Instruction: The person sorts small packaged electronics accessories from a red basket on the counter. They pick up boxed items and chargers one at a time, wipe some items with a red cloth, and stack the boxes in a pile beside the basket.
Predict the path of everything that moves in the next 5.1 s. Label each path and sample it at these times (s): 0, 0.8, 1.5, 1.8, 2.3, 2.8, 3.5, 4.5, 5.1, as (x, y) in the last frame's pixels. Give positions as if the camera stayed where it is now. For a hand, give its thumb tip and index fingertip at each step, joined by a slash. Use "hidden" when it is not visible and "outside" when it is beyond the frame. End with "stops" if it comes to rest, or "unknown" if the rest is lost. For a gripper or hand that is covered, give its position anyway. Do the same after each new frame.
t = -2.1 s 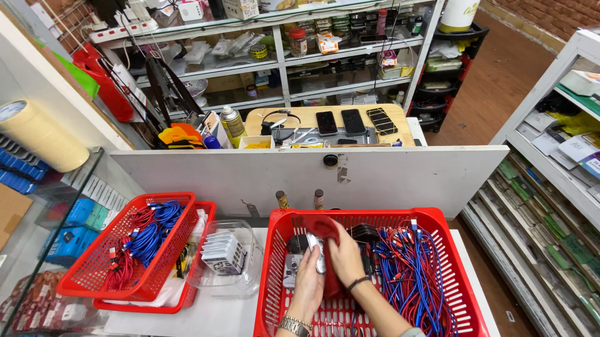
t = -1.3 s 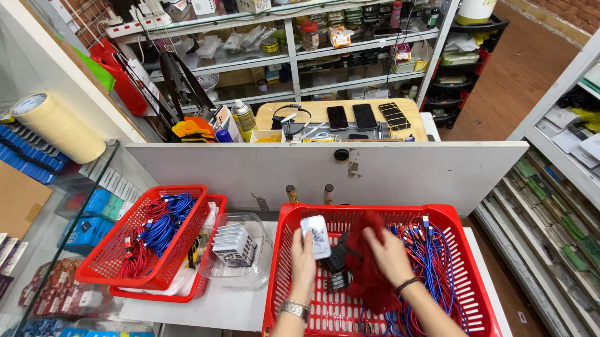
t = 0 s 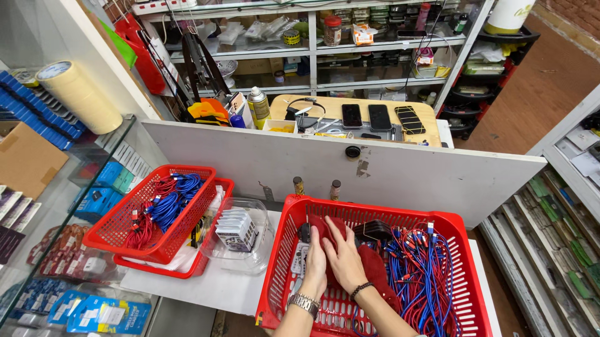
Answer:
red cloth: (361, 262) (349, 240) (400, 260) (397, 265) (377, 264) (358, 254) (361, 280) (352, 264) (365, 282)
small lens protector case: (311, 242) (323, 222) (316, 276) (313, 262) hidden hidden hidden hidden hidden
small lens protector case: hidden hidden hidden hidden hidden (337, 244) (318, 239) hidden hidden
small lens protector case: hidden hidden hidden hidden hidden hidden hidden (328, 249) (317, 238)
left hand: (314, 224)/(322, 221) (324, 218)/(325, 211) (322, 273)/(321, 259) (319, 278)/(309, 253) (319, 250)/(316, 237) (333, 238)/(338, 234) (319, 231)/(319, 226) (328, 248)/(327, 234) (315, 231)/(329, 224)
right hand: (325, 239)/(328, 215) (341, 230)/(345, 219) (409, 223)/(413, 215) (402, 233)/(406, 231) (376, 239)/(373, 231) (366, 219)/(369, 212) (353, 249)/(355, 248) (345, 237)/(355, 233) (322, 241)/(334, 223)

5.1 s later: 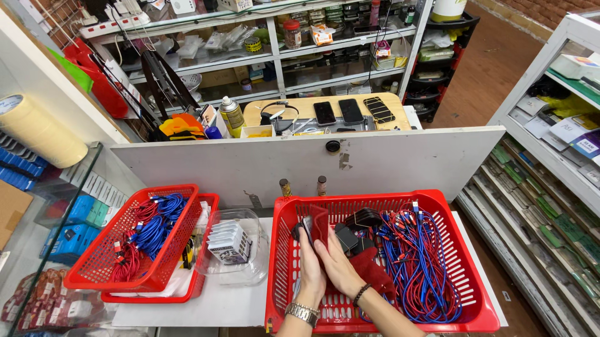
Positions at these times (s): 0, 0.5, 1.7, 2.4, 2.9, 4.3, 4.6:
red cloth: (361, 264) (361, 242) (374, 244) stops
small lens protector case: (308, 234) (308, 291) hidden hidden hidden hidden hidden
stack of lens protector cases: hidden hidden (334, 229) (311, 218) (306, 209) (303, 232) (286, 237)
left hand: (305, 228)/(317, 219) (309, 267)/(307, 268) (343, 234)/(329, 208) (315, 215)/(309, 210) (306, 209)/(301, 202) (300, 235)/(297, 212) (280, 240)/(278, 226)
right hand: (314, 236)/(322, 216) (347, 234)/(361, 211) (339, 242)/(341, 215) (340, 163)/(344, 159) (336, 153)/(340, 156) (301, 231)/(293, 226) (339, 216)/(340, 229)

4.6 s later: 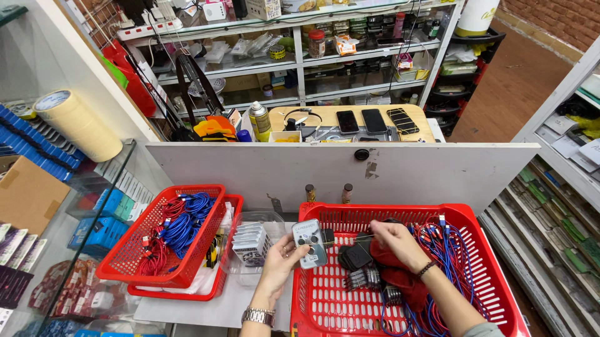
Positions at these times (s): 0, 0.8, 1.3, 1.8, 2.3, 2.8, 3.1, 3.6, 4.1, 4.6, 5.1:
red cloth: (398, 271) (398, 271) (398, 271) (398, 271) (398, 271) (398, 271) (398, 271) (398, 271) (398, 271) (421, 260) (404, 265)
stack of lens protector cases: (309, 243) (270, 227) (282, 232) stops
stack of lens protector cases: (389, 229) (389, 229) (389, 229) (390, 229) (358, 234) (344, 251) (344, 253) (327, 243) (320, 246) (323, 260) (328, 269)
left hand: (304, 246)/(301, 232) (279, 242)/(260, 218) (289, 236)/(278, 224) (330, 223)/(331, 220) (353, 219)/(359, 214) (348, 250)/(352, 239) (350, 257)/(353, 240) (334, 237)/(330, 228) (326, 238)/(326, 236) (340, 275)/(309, 241) (332, 277)/(314, 250)
right hand: (366, 226)/(365, 239) (291, 232)/(287, 199) (354, 238)/(353, 230) (394, 234)/(401, 217) (372, 238)/(371, 233) (353, 245)/(356, 248) (363, 217)/(349, 215) (350, 160)/(366, 156) (355, 163)/(369, 154) (373, 243)/(380, 231) (404, 249)/(407, 237)

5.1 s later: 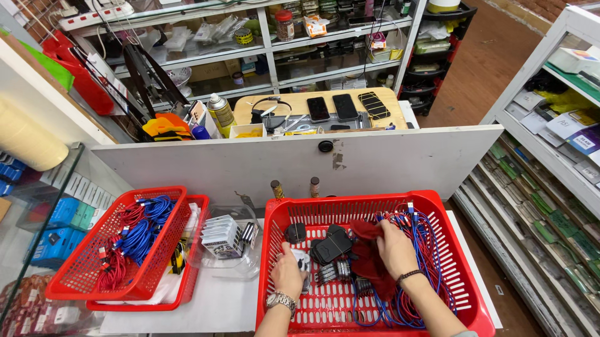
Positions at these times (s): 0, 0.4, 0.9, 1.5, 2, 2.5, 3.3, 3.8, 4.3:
red cloth: (370, 257) (326, 252) (349, 243) (392, 249) (381, 255) (366, 258) (394, 259) (383, 261) (343, 246)
small lens protector case: hidden hidden (298, 272) (298, 272) (305, 270) (352, 248) (338, 240) (335, 237) (335, 237)
small lens protector case: hidden hidden hidden hidden hidden (299, 274) (299, 274) (305, 267) (339, 257)
left hand: (306, 270)/(286, 244) (303, 228)/(318, 224) (338, 232)/(337, 222) (327, 228)/(315, 223) (305, 264)/(288, 241) (350, 229)/(353, 219) (327, 224)/(320, 216) (309, 269)/(289, 250) (339, 231)/(337, 223)
right hand: (376, 237)/(379, 225) (318, 240)/(319, 219) (349, 205)/(340, 211) (389, 213)/(389, 213) (371, 228)/(374, 222) (363, 222)/(362, 217) (391, 222)/(396, 219) (369, 235)/(377, 222) (342, 255)/(340, 232)

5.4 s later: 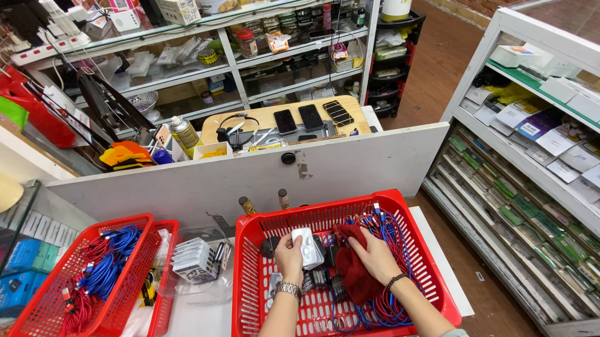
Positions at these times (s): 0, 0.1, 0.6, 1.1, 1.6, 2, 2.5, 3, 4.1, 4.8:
red cloth: (356, 267) (355, 267) (350, 267) (326, 256) (335, 274) (377, 254) stops
stack of lens protector cases: hidden hidden hidden hidden hidden (308, 248) (303, 231) (308, 245) (272, 226) (263, 235)
small lens protector case: (275, 286) (275, 286) (274, 274) (314, 250) (302, 236) hidden hidden hidden hidden hidden
left hand: (302, 232)/(292, 229) (297, 237)/(277, 233) (282, 270)/(274, 264) (312, 234)/(317, 224) (288, 221)/(289, 215) (301, 226)/(298, 223) (303, 232)/(295, 222) (312, 253)/(298, 230) (273, 228)/(272, 222) (259, 240)/(266, 229)
right hand: (352, 239)/(355, 232) (350, 241)/(350, 234) (347, 241)/(351, 234) (327, 231)/(327, 215) (327, 257)/(325, 246) (312, 244)/(317, 233) (310, 239)/(306, 216) (315, 256)/(317, 226) (294, 163)/(299, 168) (292, 228)/(291, 230)

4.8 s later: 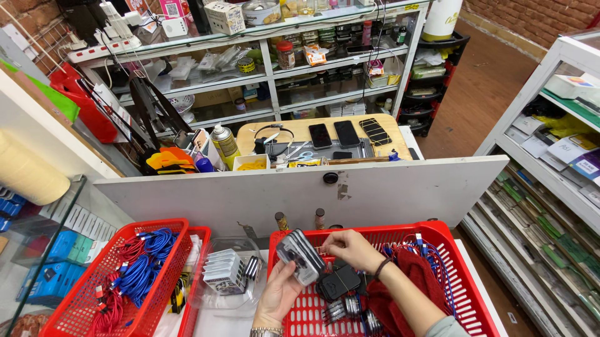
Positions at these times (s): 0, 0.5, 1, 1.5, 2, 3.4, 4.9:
stack of lens protector cases: (301, 256) (297, 269) (303, 283) (238, 267) (257, 275) (251, 290) (251, 290)
stack of lens protector cases: (337, 282) (337, 282) (337, 282) (337, 282) (337, 282) (332, 269) (322, 273)
left hand: (292, 259)/(299, 246) (300, 272)/(289, 242) (303, 281)/(298, 262) (248, 274)/(238, 251) (265, 283)/(255, 269) (326, 240)/(340, 254) (323, 259)/(315, 257)
right hand: (325, 249)/(324, 251) (314, 289)/(315, 282) (345, 248)/(339, 245) (309, 248)/(301, 239) (314, 268)/(308, 265) (335, 273)/(339, 274) (377, 231)/(383, 219)

